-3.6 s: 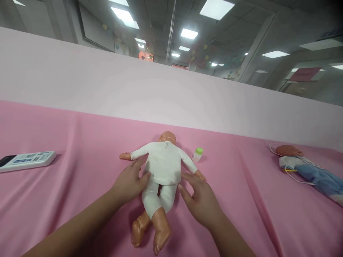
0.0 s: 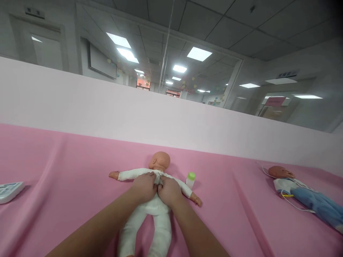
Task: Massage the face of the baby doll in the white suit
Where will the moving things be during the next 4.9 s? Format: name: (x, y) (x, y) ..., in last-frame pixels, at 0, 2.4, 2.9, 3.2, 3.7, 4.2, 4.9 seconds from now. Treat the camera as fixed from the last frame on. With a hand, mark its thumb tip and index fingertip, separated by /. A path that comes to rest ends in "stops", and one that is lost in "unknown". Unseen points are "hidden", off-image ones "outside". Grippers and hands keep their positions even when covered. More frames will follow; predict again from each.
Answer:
baby doll in white suit: (155, 194) (159, 219) (163, 229) (164, 226) (159, 224) (161, 224) (159, 220)
left hand: (154, 182)/(156, 177) (136, 201)/(137, 195) (142, 231)/(142, 218) unknown

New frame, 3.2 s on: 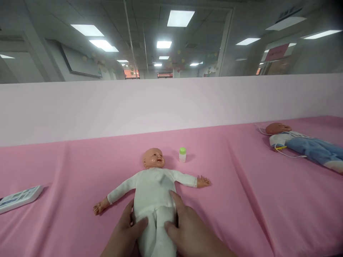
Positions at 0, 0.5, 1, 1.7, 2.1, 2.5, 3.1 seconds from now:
right hand: (168, 225)/(171, 191) (174, 225)/(168, 203) (173, 224)/(167, 204) (172, 210)/(171, 186) (177, 212)/(170, 191) (164, 170)/(163, 159) (153, 165)/(156, 152)

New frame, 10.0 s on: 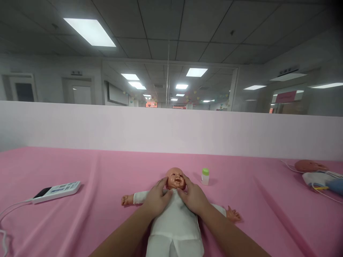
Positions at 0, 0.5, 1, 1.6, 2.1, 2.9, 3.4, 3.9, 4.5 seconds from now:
baby doll in white suit: (175, 220) (175, 217) (173, 216) (175, 217) (176, 218) (179, 214) (179, 214) (178, 220) (178, 219)
right hand: (180, 189)/(183, 174) (180, 189)/(181, 174) (179, 190)/(180, 173) (180, 193)/(182, 174) (180, 190)/(183, 176) (180, 189)/(184, 182) (181, 189)/(184, 184) (183, 192)/(182, 190) (183, 191)/(183, 189)

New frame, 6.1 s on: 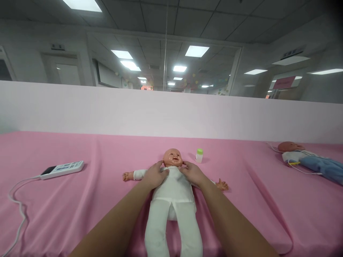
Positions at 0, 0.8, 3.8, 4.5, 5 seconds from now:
left hand: (168, 170)/(164, 161) (171, 152)/(168, 151) (174, 154)/(170, 152) (169, 154)/(169, 151) (172, 153)/(170, 152)
right hand: (179, 167)/(179, 164) (176, 153)/(176, 151) (177, 155)/(178, 151) stops

